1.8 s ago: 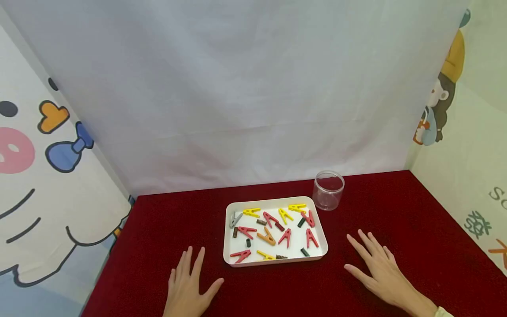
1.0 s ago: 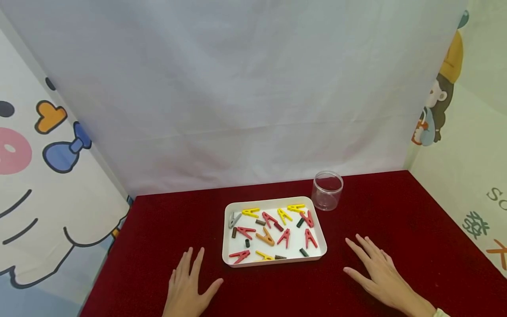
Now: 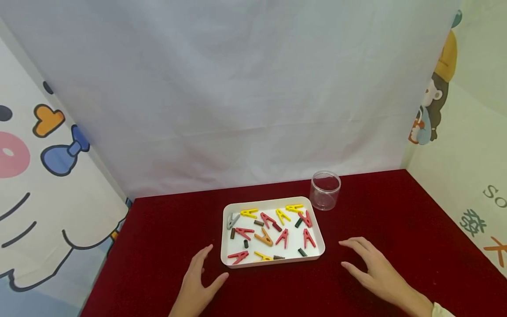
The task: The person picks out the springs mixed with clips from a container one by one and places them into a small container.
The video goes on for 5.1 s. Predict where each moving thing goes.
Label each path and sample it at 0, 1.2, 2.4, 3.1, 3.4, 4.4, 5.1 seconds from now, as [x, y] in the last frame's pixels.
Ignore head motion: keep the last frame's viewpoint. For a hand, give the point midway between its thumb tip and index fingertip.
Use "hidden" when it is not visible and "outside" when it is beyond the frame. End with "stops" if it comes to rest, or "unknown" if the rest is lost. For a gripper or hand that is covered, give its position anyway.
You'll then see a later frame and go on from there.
left hand: [219, 252] [226, 243] stops
right hand: [332, 248] [314, 242] [302, 240] [298, 245] [298, 245] [295, 246] [292, 245]

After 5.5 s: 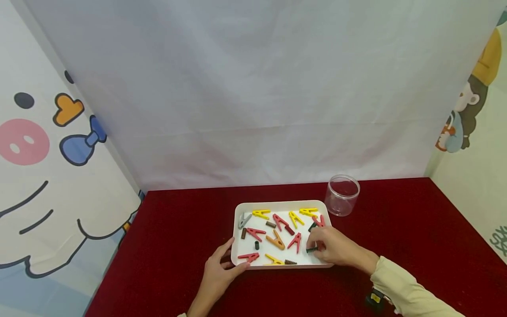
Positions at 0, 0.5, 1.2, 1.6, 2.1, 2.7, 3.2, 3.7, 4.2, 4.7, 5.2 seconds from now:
dark green spring: [311, 250] [315, 246] [323, 234] [328, 227] [334, 217] [338, 207] [338, 202] [340, 195] [342, 191] stops
right hand: [305, 246] [308, 244] [315, 232] [320, 224] [326, 216] [329, 207] [329, 202] [332, 195] [333, 192] stops

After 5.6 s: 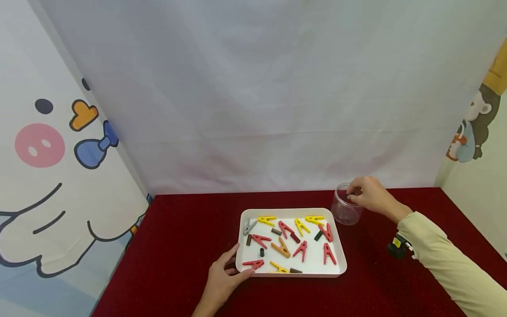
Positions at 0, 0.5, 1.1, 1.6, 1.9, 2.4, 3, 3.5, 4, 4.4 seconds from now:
right hand: [340, 194] [339, 194] [338, 191] [336, 194] [335, 195] [330, 199] [324, 205] [317, 212] [312, 217] [310, 221]

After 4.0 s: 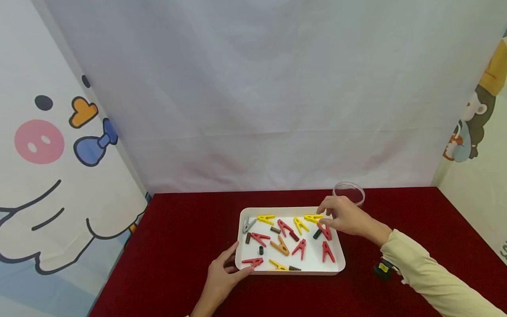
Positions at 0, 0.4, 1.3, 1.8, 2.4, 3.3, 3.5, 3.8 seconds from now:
right hand: [311, 215] [309, 219] [307, 227] [306, 230] stops

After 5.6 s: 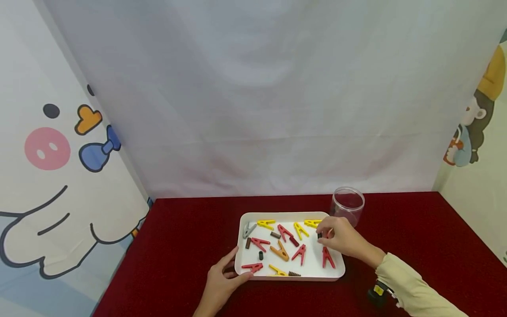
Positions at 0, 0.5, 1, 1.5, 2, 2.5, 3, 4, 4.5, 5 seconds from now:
dark green spring: [320, 235] [321, 231] [324, 227] [329, 221] [333, 216] [335, 211] [338, 207] [343, 198] stops
right hand: [310, 233] [312, 230] [314, 225] [319, 219] [323, 215] [325, 210] [328, 206] [333, 199] stops

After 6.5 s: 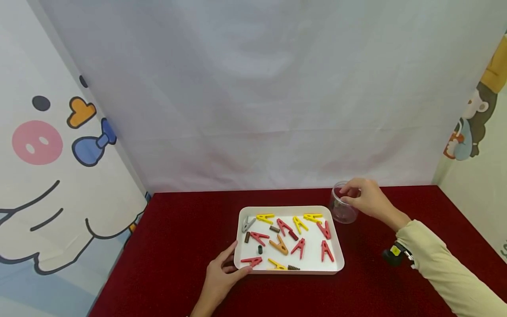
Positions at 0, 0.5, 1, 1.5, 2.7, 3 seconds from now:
right hand: [334, 195] [328, 201] [324, 209] [315, 217] [306, 239] [304, 244]

